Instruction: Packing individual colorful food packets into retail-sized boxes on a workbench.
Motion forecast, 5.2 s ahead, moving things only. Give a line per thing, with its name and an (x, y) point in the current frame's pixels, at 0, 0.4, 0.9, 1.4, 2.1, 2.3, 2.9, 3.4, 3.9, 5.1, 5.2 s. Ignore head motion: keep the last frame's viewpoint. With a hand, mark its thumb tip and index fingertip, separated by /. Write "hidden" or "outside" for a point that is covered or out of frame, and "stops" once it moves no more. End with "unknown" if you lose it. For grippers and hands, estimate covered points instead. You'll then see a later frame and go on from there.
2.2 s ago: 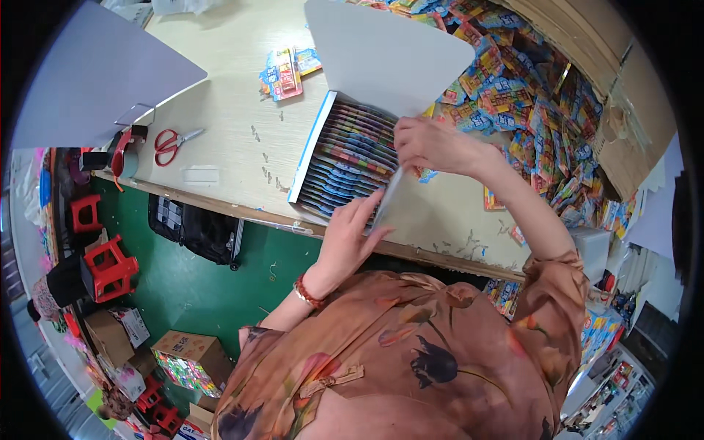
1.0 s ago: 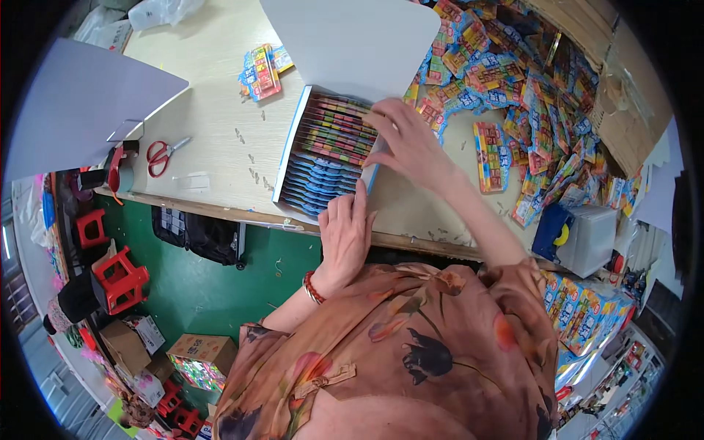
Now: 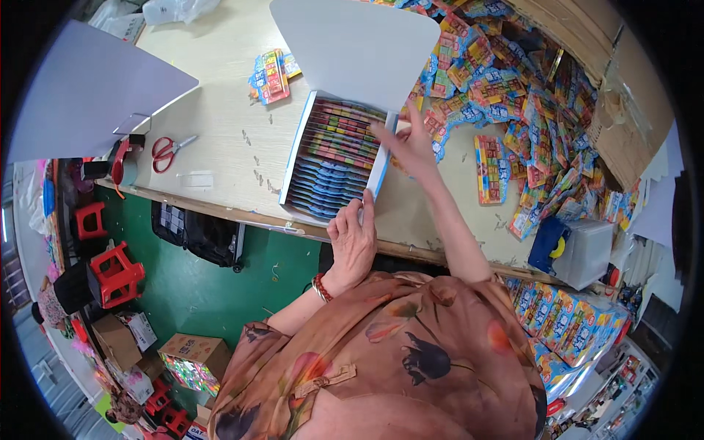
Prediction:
filled blue retail box: (337, 159) (337, 158) (347, 149) (346, 150) (343, 159) (344, 153) (346, 152) (345, 148) (354, 152) (354, 159) (351, 158)
left hand: (362, 225)/(364, 193) (364, 226)/(367, 193) (290, 144)/(274, 118) (310, 111)/(314, 102) (312, 210)/(304, 160) (306, 203)/(302, 168) (314, 200)/(316, 181) (328, 208)/(340, 196) (342, 212)/(353, 202) (348, 218)/(365, 202) (346, 217)/(367, 202)
right hand: (375, 131)/(396, 106) (376, 125)/(391, 108) (378, 95)/(380, 95) (388, 100)/(371, 91) (386, 205)/(383, 160) (387, 205)/(378, 177) (375, 219)/(369, 198) (414, 218)/(420, 204) (552, 264)/(547, 264) (369, 211)/(363, 218) (369, 215)/(363, 222)

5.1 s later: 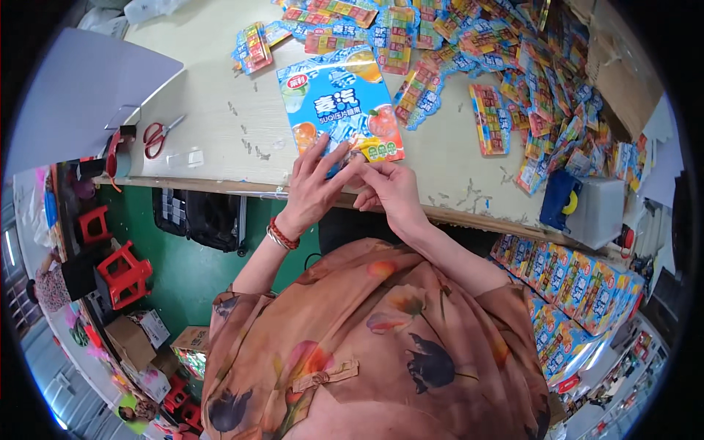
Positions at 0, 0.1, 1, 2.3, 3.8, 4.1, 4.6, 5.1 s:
filled blue retail box: (340, 112) (337, 111) (338, 108) (493, 285) hidden hidden (485, 297) (479, 287)
left hand: (341, 177)/(356, 155) (339, 175)/(358, 155) (343, 174)/(349, 154) (535, 256)/(561, 233) (461, 218)/(467, 213) (513, 283)/(533, 284) (558, 364)/(582, 342) (563, 365)/(579, 350)
right hand: (361, 163)/(356, 173) (361, 168)/(356, 177) (372, 188)/(364, 182) (502, 335)/(501, 313) (418, 279)/(416, 277) (418, 279)/(415, 278) (474, 304)/(468, 309) (466, 292)/(473, 303)

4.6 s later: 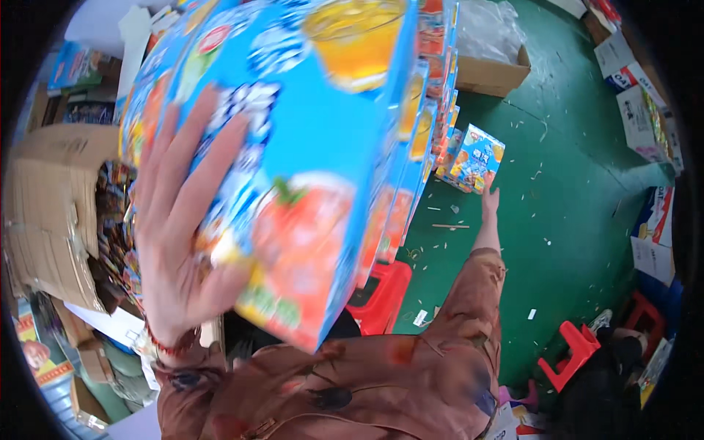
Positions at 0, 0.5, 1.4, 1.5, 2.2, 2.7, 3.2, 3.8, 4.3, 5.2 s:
empty blue retail box with white interior: hidden hidden (61, 201) (61, 201) (121, 107) (74, 87) (133, 409) (158, 398) (162, 385) (173, 373)
left hand: (265, 250)/(228, 121) (239, 247)/(220, 143) (158, 283)/(132, 272) (160, 277)/(141, 266) (201, 334)/(198, 327) (167, 333)/(157, 326) (146, 375)/(147, 372) (162, 363)/(170, 358) (162, 358)/(169, 353) (218, 365)/(219, 365)
right hand: (481, 182)/(494, 185) (469, 185)/(489, 174) (344, 273)/(337, 261) (322, 267)/(314, 256) (164, 101)/(156, 62) (126, 47)/(129, 41) (170, 364)/(159, 364) (162, 367)/(168, 358) (175, 350)/(177, 345) (173, 314)/(167, 314)

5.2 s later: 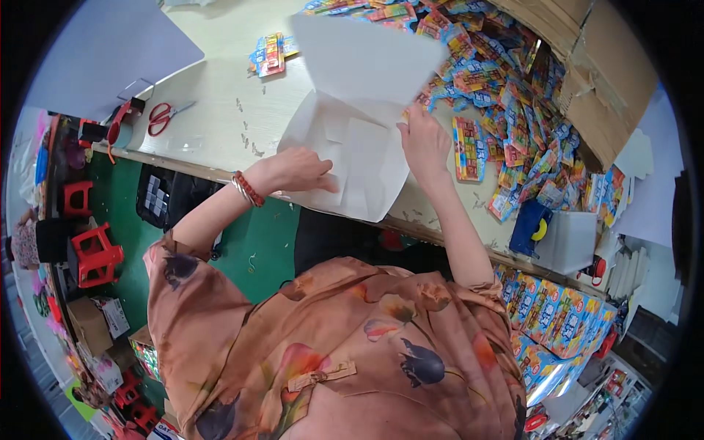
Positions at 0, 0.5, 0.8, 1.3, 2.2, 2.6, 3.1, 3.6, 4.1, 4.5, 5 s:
empty blue retail box with white interior: (347, 154) (323, 136) (320, 127) (320, 129) (344, 126) (344, 125) (344, 125) (324, 129) (267, 115) (272, 109) (272, 109)
clear plastic tray: hidden hidden hidden (577, 235) (568, 238) (625, 252) (375, 96) (320, 134) (270, 122) (279, 111) (279, 111)
bunch of colorful candy packets: hidden hidden hidden hidden hidden hidden hidden (482, 83) (477, 79) (464, 80) (456, 62)
left hand: (327, 190)/(311, 175) (316, 183)/(310, 151) (314, 182)/(322, 144) (309, 180)/(330, 131) (322, 149)/(330, 117) (327, 139)/(335, 100) (334, 123)/(311, 69) (317, 122)/(298, 92) (267, 108)/(258, 105) (431, 57)/(414, 26) (430, 52)/(407, 29)
right hand: (411, 129)/(412, 118) (340, 139)/(331, 131) (336, 130)/(330, 119) (545, 180)/(555, 182) (563, 238)/(563, 239) (628, 258)/(632, 257) (441, 101)/(460, 86) (475, 161)/(481, 151) (469, 83)/(485, 73) (468, 98)/(467, 54) (452, 58)/(462, 65)

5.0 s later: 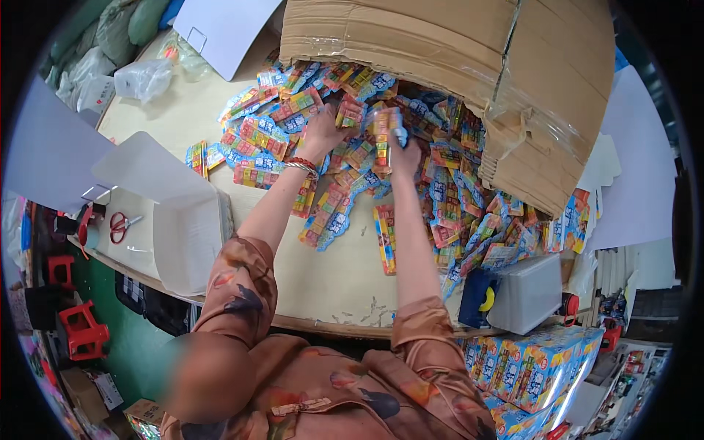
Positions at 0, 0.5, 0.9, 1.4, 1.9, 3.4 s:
bunch of colorful candy packets: (386, 137) (400, 142) (397, 149) (384, 175) (385, 163) (397, 190)
colorful candy packet: (305, 192) (305, 192) (305, 192) (305, 192) (305, 192) (307, 208)
left hand: (357, 132)/(332, 110) (366, 125)/(349, 117) (382, 127)/(371, 128) (362, 146)/(358, 141) (381, 148)/(380, 141) (340, 232)/(324, 209)
right hand: (382, 133)/(397, 135) (409, 137)/(430, 127) (410, 141)/(419, 128) (395, 164)/(401, 149) (381, 177)/(388, 158) (402, 198)/(403, 176)

